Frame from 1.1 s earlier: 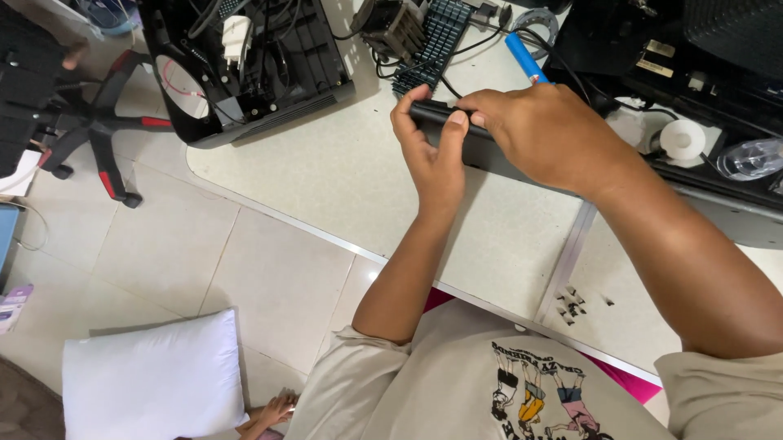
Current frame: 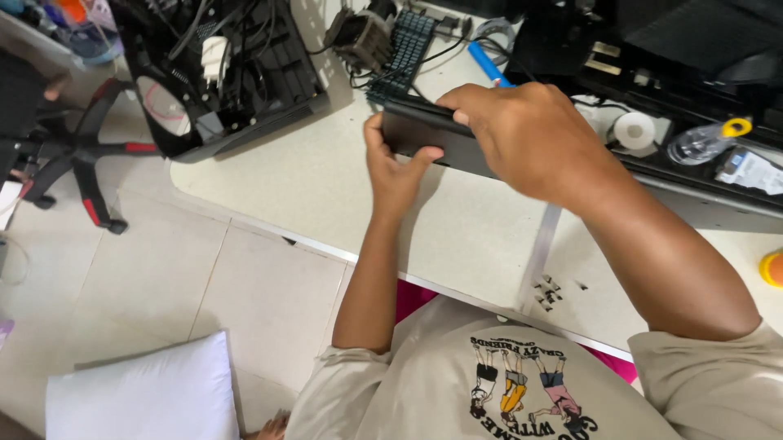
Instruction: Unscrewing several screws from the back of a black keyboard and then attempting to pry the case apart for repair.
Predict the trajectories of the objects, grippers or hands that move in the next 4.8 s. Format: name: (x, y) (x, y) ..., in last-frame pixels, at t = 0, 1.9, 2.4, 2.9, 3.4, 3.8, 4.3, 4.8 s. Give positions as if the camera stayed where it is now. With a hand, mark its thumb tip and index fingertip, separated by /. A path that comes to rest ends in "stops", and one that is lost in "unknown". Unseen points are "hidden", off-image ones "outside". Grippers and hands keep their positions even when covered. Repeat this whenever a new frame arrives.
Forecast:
black keyboard: (587, 171) (666, 59) (512, 154) (535, 156) (525, 171) (517, 152) stops
orange and black screwdriver: hidden (767, 316) (674, 269) (676, 267) (781, 266) outside outside outside
left hand: (440, 148)/(393, 111) outside (605, 167)/(658, 168) (655, 187)/(667, 191) (644, 213)/(649, 222) (650, 185)/(642, 200) (656, 189)/(658, 200) (653, 191)/(658, 201)
right hand: (466, 118)/(447, 108) outside (644, 265)/(649, 246) (654, 262)/(659, 253) (740, 267)/outside outside outside outside

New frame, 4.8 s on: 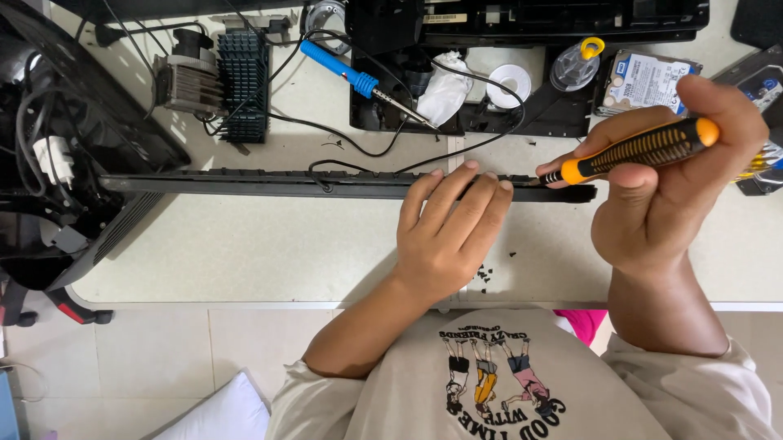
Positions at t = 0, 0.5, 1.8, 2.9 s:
black keyboard: (349, 186) (346, 183) (359, 183) (377, 190)
orange and black screwdriver: (626, 154) (579, 193) (698, 163) (698, 169)
left hand: (496, 181)/(505, 191) (492, 179)/(506, 186) (477, 175)/(508, 190) (478, 190)/(522, 188)
right hand: (631, 174)/(676, 100) (549, 200)/(615, 176) (640, 174)/(749, 124) (695, 168)/(727, 136)

